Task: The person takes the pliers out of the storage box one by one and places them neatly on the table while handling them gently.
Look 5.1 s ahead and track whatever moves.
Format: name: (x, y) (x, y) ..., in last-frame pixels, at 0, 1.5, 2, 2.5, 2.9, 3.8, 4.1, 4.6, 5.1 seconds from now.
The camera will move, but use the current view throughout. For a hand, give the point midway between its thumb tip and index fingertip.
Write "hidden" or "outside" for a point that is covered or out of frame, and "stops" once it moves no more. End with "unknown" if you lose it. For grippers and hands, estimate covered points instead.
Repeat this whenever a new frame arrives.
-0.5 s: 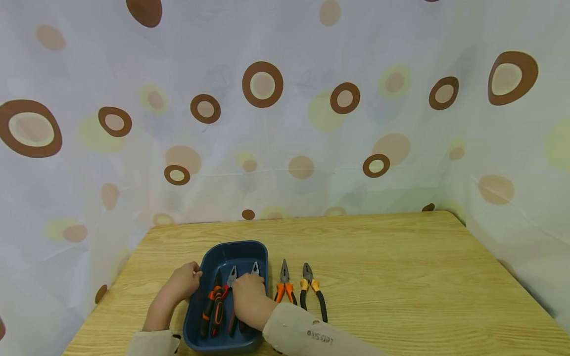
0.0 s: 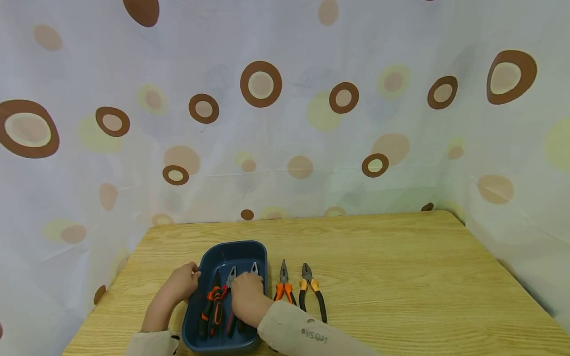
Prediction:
large red and black combination pliers: (255, 281) (255, 281) (254, 280) (252, 281) (249, 282) (247, 281) (243, 279) (240, 272) (252, 261)

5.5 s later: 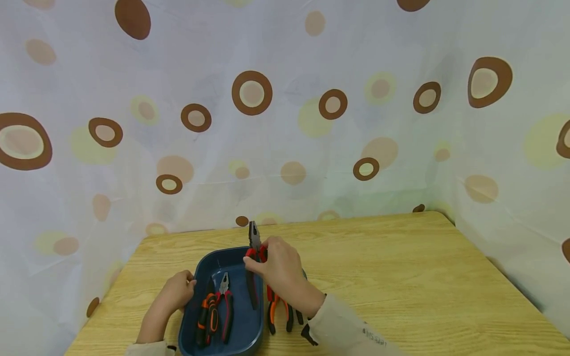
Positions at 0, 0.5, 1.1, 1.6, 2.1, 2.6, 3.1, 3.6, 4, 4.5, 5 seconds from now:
large red and black combination pliers: (257, 257) (285, 259) (310, 258) (326, 264) (329, 273) (330, 278) (327, 281) stops
right hand: (261, 253) (290, 254) (315, 256) (330, 262) (332, 269) (332, 272) (329, 273) (328, 274) (327, 276) (316, 270) (268, 260)

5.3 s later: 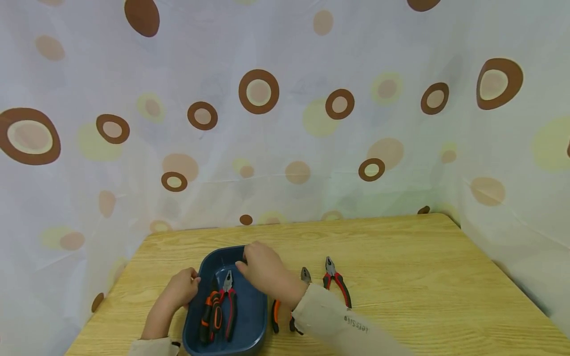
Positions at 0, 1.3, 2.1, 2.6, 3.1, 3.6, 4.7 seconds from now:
black and orange striped long-nose pliers: (213, 305) (213, 305) (212, 296) (215, 295) (216, 295) (218, 294) (221, 282)
right hand: (250, 264) (226, 305) (214, 313) (215, 319) (220, 309) (221, 311) (230, 296)

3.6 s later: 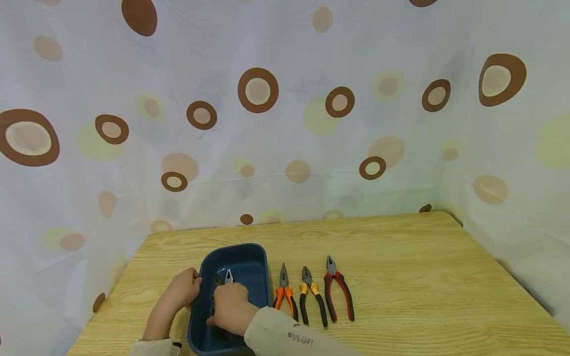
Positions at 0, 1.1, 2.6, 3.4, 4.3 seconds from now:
black and orange striped long-nose pliers: (219, 294) (222, 282) (285, 253) (332, 256) (361, 273)
right hand: (222, 311) (230, 296) (292, 267) (337, 271) (364, 287)

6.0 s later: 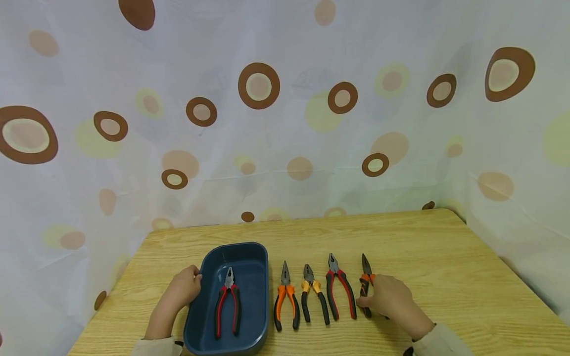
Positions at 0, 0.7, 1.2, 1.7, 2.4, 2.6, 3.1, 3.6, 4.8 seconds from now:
right hand: (367, 298) (368, 300) (369, 297) (352, 281) (298, 262) (279, 261) (243, 274) (226, 288) (231, 306)

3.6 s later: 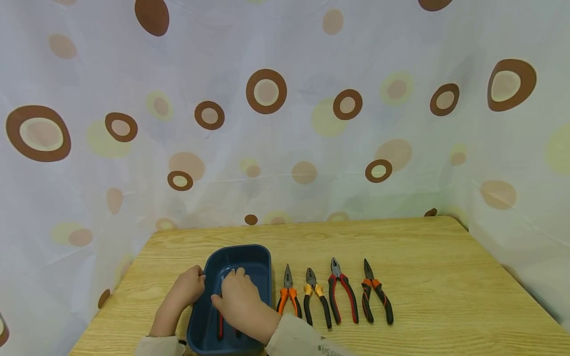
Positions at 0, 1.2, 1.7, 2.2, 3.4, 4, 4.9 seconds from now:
small red and black combination pliers: (229, 301) (231, 295) (232, 295) (232, 297) (234, 282) (249, 272) (299, 266)
right hand: (229, 288) (234, 307) (231, 308) (233, 308) (240, 289) (261, 276) (306, 275)

